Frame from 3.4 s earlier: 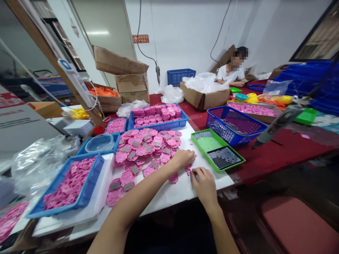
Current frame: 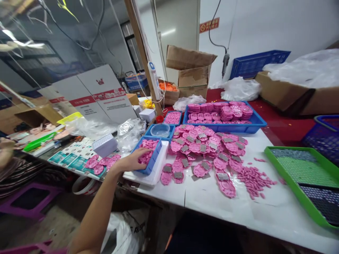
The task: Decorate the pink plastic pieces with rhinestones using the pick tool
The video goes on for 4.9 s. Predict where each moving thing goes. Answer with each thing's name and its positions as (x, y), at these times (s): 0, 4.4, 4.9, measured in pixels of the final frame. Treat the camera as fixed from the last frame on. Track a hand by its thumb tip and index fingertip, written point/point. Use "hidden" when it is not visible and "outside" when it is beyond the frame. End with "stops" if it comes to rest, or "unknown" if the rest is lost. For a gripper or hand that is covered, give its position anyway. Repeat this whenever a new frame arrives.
handful of small pink plastic clips: hidden (148, 145) (143, 139)
left hand: (145, 163)/(154, 150) (153, 148)/(154, 141) (147, 142)/(147, 134)

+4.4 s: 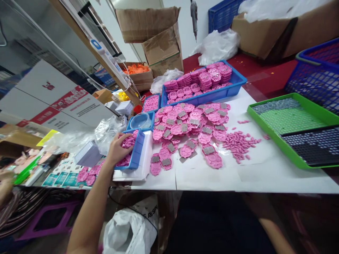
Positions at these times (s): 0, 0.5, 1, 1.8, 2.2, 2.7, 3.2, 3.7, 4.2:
handful of small pink plastic clips: (128, 143) (119, 139) (119, 139) (189, 174) (196, 166) (199, 161) (190, 166) stops
left hand: (133, 144)/(133, 136) (124, 140)/(122, 132) (129, 143)/(123, 133) (197, 175)/(195, 163) (204, 170)/(204, 157) (203, 171)/(202, 154) (134, 146)/(131, 135) (127, 163)/(135, 142) (132, 165)/(137, 143)
right hand: (242, 178)/(238, 180) (242, 181)/(236, 180) (239, 188)/(231, 183) (193, 160)/(191, 153) (204, 160)/(200, 157) (209, 161)/(207, 158) (192, 173)/(188, 166) (197, 166)/(196, 161) (198, 167)/(196, 162)

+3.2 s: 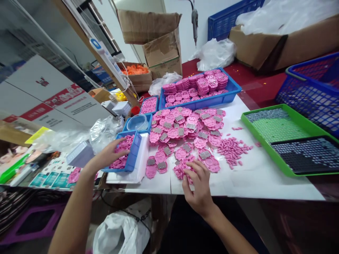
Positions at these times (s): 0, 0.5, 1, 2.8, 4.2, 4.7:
handful of small pink plastic clips: hidden (124, 152) (124, 152) hidden (189, 163) (194, 164)
left hand: (130, 149)/(128, 137) (122, 165)/(131, 144) (128, 167)/(133, 145) unknown
right hand: (187, 177)/(183, 170) (192, 171)/(191, 165) (193, 172)/(191, 166) (193, 171)/(192, 167) (202, 169)/(197, 163) (207, 164)/(208, 155)

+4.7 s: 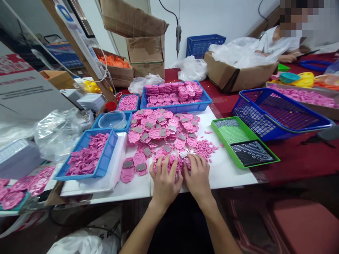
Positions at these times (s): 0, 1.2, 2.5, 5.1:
pink plastic plate with grey panel: hidden (200, 155) (202, 160) (184, 160)
left hand: (176, 169)/(176, 158) (192, 152)/(187, 140) (201, 155)/(189, 154) (181, 151)/(183, 153)
right hand: (185, 163)/(186, 155) (199, 154)/(202, 145) (227, 160)/(226, 157) unknown

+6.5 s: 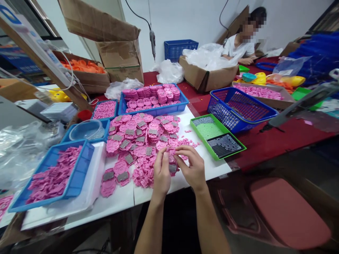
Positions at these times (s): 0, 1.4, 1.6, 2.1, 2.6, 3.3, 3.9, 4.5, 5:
pink plastic plate with grey panel: (171, 161) (180, 168) (180, 168) (176, 165) (172, 162) (171, 162) (180, 168) (180, 168) (182, 157)
left hand: (166, 152)/(168, 148) (174, 169)/(180, 166) (174, 169)/(179, 164) (174, 169)/(176, 160) (170, 166)/(173, 156) (173, 165)/(173, 155) (174, 170)/(181, 166) (176, 171)/(182, 169) (181, 162)/(184, 155)
right hand: (176, 156)/(175, 153) (182, 173)/(179, 163) (181, 172)/(179, 164) (177, 169)/(176, 161) (179, 168)/(175, 157) (182, 161)/(178, 155) (187, 172)/(181, 165) (180, 171)/(176, 167) (185, 160)/(180, 155)

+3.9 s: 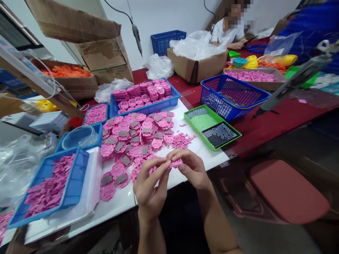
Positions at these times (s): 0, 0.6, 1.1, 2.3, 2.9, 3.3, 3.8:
pink plastic plate with grey panel: (174, 163) (175, 163) (177, 152) (184, 107) stops
pink plastic plate with grey panel: hidden hidden hidden (164, 120) (164, 120) (192, 186) (186, 177)
left hand: (167, 167)/(172, 162) (169, 167)/(173, 165) (174, 157)/(176, 150) (188, 167)/(191, 167) (169, 165)/(162, 151) (192, 180)/(184, 171) (187, 172)/(182, 164)
right hand: (179, 167)/(173, 160) (173, 167)/(168, 163) (178, 154)/(173, 150) (167, 114)/(168, 111) (171, 121)/(168, 111) (186, 123)/(184, 126) (188, 124)/(187, 124)

